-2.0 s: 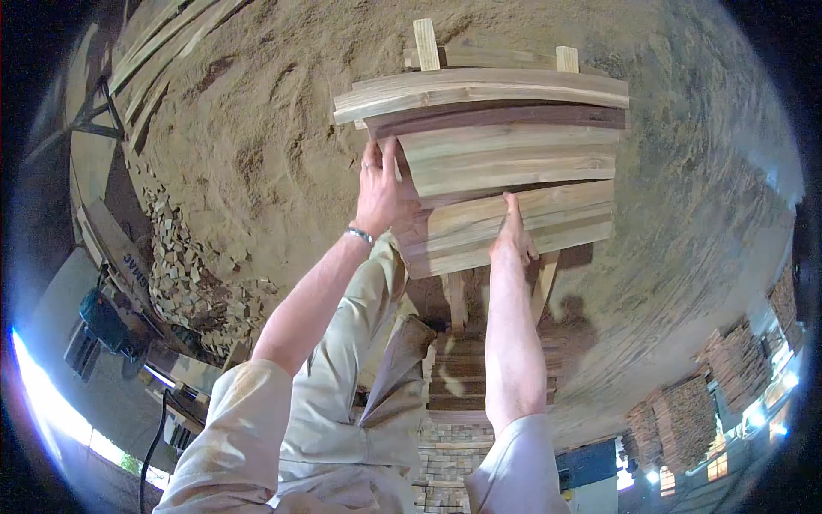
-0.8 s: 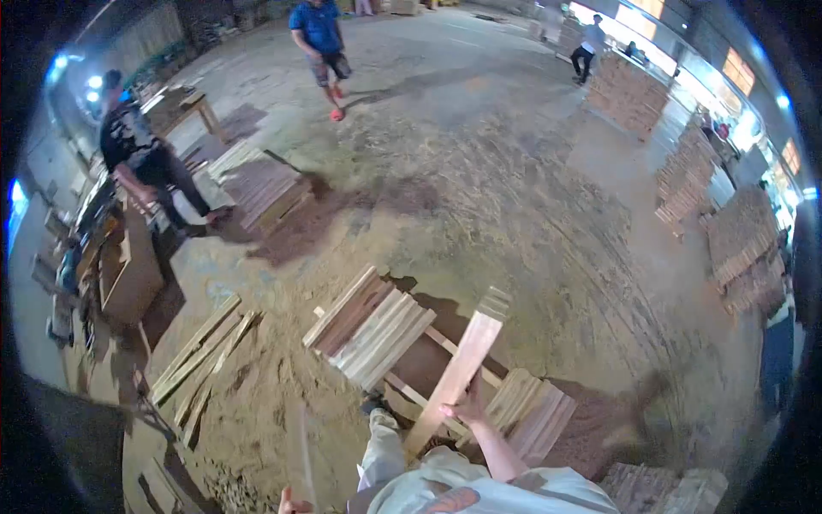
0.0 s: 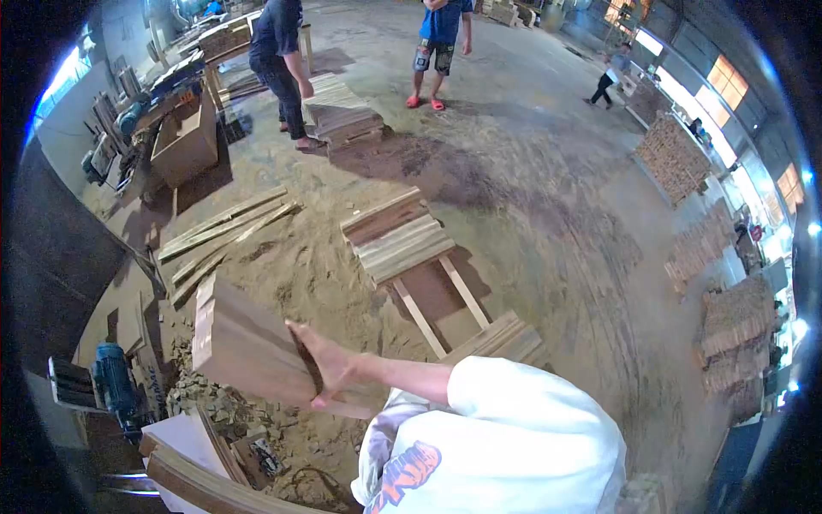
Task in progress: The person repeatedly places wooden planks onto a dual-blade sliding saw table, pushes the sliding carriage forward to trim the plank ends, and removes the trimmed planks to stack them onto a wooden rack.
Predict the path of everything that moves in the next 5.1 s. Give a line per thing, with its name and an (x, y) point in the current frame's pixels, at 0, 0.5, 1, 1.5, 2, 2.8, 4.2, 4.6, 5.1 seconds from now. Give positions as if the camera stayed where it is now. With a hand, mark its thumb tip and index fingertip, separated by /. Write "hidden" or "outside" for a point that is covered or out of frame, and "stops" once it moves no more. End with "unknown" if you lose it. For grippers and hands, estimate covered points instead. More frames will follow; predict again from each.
bundle of wooden planks: (272, 357) (224, 435) (189, 465) (212, 465) (218, 467) (218, 467) (218, 467) (216, 473) (206, 473)
bundle of wooden planks: (221, 486) outside outside outside (175, 480) (185, 474) stops
left hand: (288, 485)/(256, 468) outside outside outside (181, 493)/(150, 477) outside unknown
right hand: (313, 406)/(291, 320) (273, 475)/(211, 411) (192, 470)/(149, 475) (213, 484)/(187, 493) (200, 475)/(189, 468) unknown

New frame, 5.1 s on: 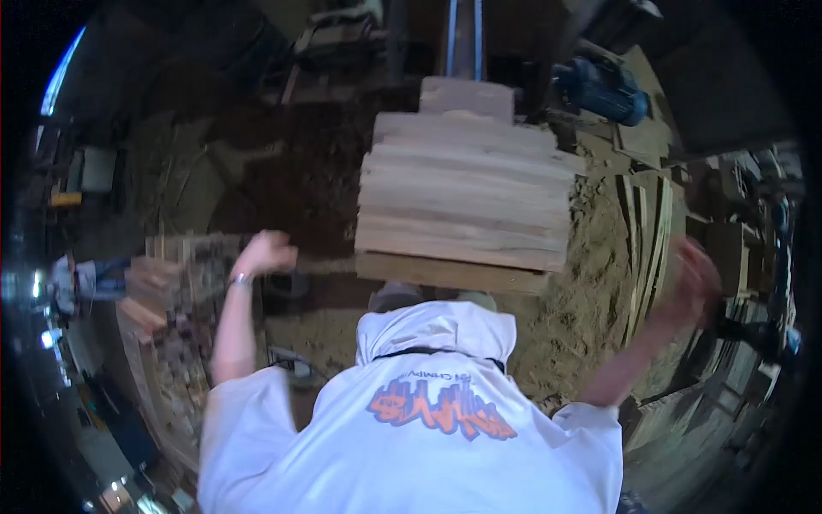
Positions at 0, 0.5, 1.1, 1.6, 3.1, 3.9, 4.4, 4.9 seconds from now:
left hand: (297, 252)/(288, 248) (330, 347)/(320, 340) (411, 330)/(405, 321) (425, 346)/(418, 340) (354, 229)/(359, 227) (359, 210)/(365, 206) (355, 192)/(364, 194) (357, 179)/(360, 179)

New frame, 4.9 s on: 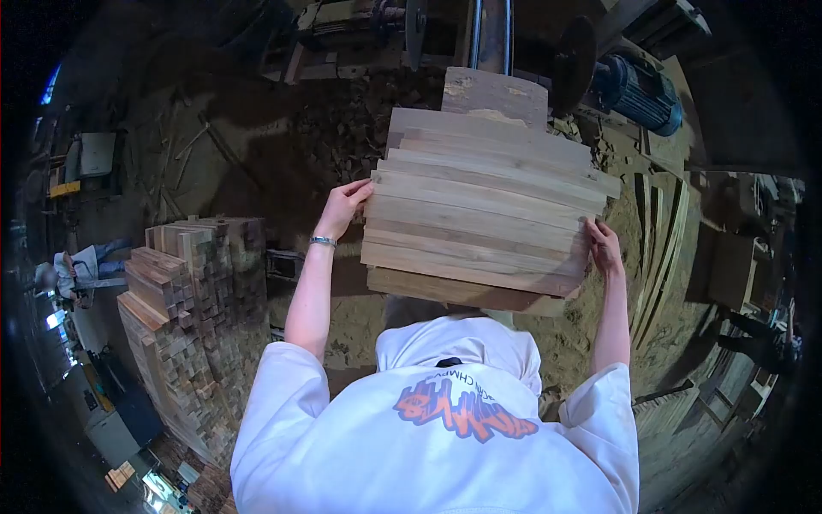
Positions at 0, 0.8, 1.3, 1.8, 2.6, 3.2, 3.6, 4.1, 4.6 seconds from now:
bundle of wooden planks: (473, 249) (478, 245) (478, 245) (478, 245) (478, 245) (478, 245) (475, 244) (474, 250) (482, 200)
bundle of wooden planks: (485, 188) (492, 188) (508, 181) (511, 178) (485, 175) (487, 176) (485, 178) (484, 177) (491, 129)
sliding saw carriage: (482, 198) (482, 198) (482, 198) (482, 198) (482, 198) (482, 198) (482, 198) (481, 203) (488, 157)
left hand: (371, 185)/(373, 183) (380, 155)/(385, 158) (376, 162)/(381, 159) (388, 156)/(393, 158) (371, 142)/(376, 146) (376, 159)/(381, 156) (362, 239)/(368, 230) (492, 196)/(490, 171) (502, 119)/(494, 95)
right hand: (589, 222)/(584, 217) (590, 205)/(585, 211) (583, 204)/(582, 215) (591, 210)/(584, 220) (594, 180)/(590, 180) (591, 206)/(581, 206) (581, 265)/(570, 261) (449, 281)/(475, 259) (465, 231)/(485, 208)

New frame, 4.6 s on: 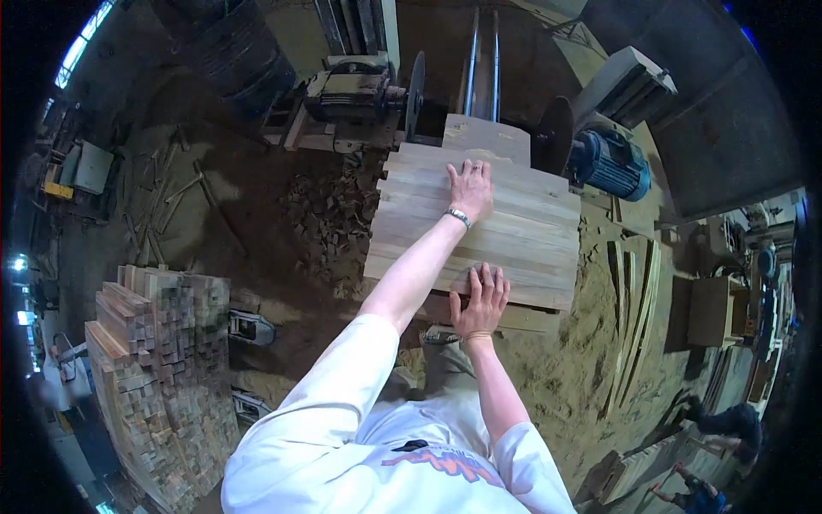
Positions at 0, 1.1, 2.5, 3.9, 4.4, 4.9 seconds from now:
bundle of wooden planks: (470, 263) (490, 158) (519, 124) (486, 305) (484, 315) (516, 390)
bundle of wooden planks: (478, 199) (492, 115) (512, 95) (492, 245) (490, 250) (484, 253)
sliding saw carriage: (475, 225) (488, 139) (512, 116) (479, 272) stops
left hand: (490, 187)/(483, 165) (499, 90)/(498, 79) (513, 75)/(510, 65) (494, 245)/(495, 221) (478, 266)/(490, 222) (458, 268)/(497, 223)
right hand: (454, 292)/(474, 269) (484, 172)/(500, 154) (509, 135)/(523, 120) (544, 257)/(569, 259) (484, 348)/(482, 286) (479, 424)/(520, 360)

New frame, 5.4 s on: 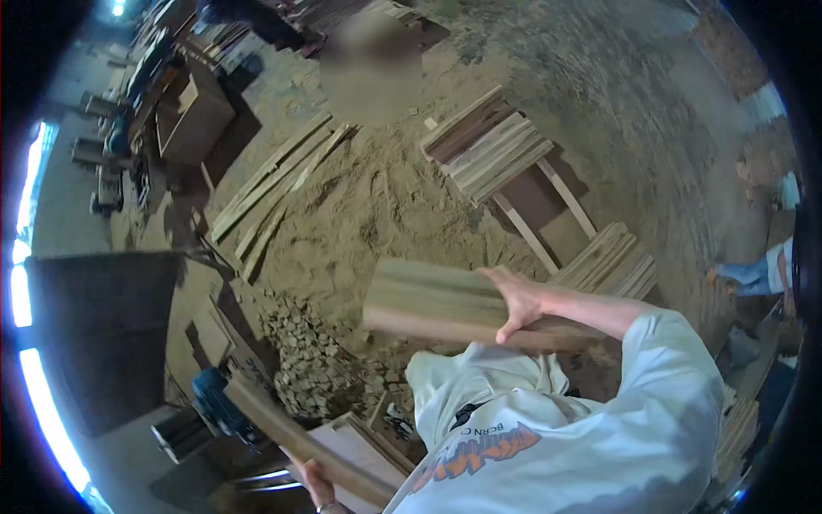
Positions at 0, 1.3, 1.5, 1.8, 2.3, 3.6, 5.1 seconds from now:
bundle of wooden planks: (475, 308) (516, 154) (516, 151) (515, 154) (516, 155) (528, 166) (581, 234)
bundle of wooden planks: (308, 443) (493, 124) (495, 123) (495, 123) (495, 123) (495, 131) (587, 210)
left hand: (309, 462)/(295, 446) (492, 144)/(483, 113) (486, 132)/(481, 105) (467, 122)/(458, 119) (471, 162)/(462, 140) (471, 168)/(446, 142) (577, 223)/(562, 209)
right hand: (500, 342)/(481, 272) (501, 149)/(530, 164) (498, 145)/(527, 161) (498, 144)/(525, 163) (496, 149)/(525, 168) (524, 156)/(542, 171) (561, 233)/(561, 224)

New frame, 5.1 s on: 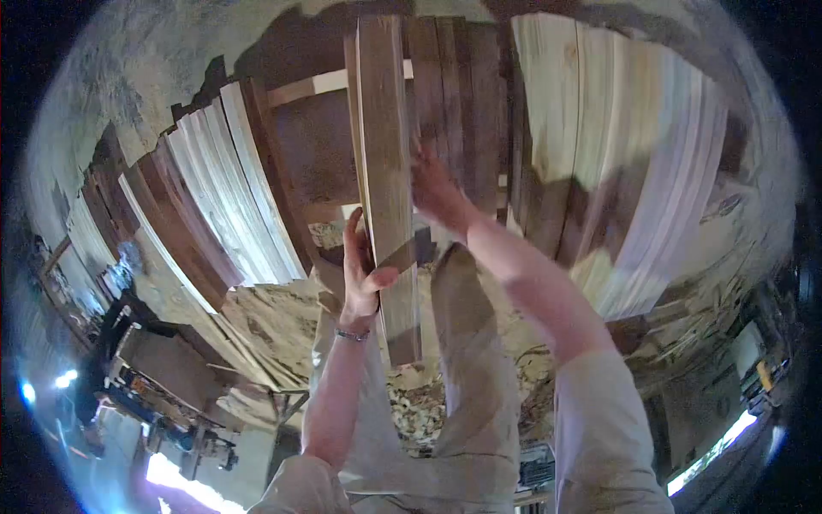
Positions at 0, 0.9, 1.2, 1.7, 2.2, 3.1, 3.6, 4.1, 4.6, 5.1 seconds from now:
bundle of wooden planks: (385, 180) (484, 142) (479, 142) (469, 133) (430, 137) (430, 137) (430, 137) (430, 137) hidden hidden
bundle of pale wooden planks: (231, 190) (231, 190) (231, 190) (231, 190) (231, 190) (248, 217) (270, 203) (460, 259) outside outside
bundle of pale wooden planks: hidden hidden hidden hidden (264, 168) (261, 183) (259, 191) (272, 172) (223, 463) outside
left hand: (390, 271)/(357, 210) (474, 179)/(416, 152) (462, 79)/(435, 73) (497, 28)/(478, 6) (332, 227)/(298, 219) (294, 276)/(294, 257) (275, 257)/(265, 240) (288, 196)/(231, 188) (239, 498)/(217, 439) outside
right hand: (418, 190)/(402, 171) (611, 277)/(607, 274) (504, 260)/(484, 252) (512, 234)/(492, 215) (439, 271)/(432, 267) (240, 223)/(268, 188) (266, 216)/(300, 179) (490, 312)/(507, 282) outside/(530, 477) outside

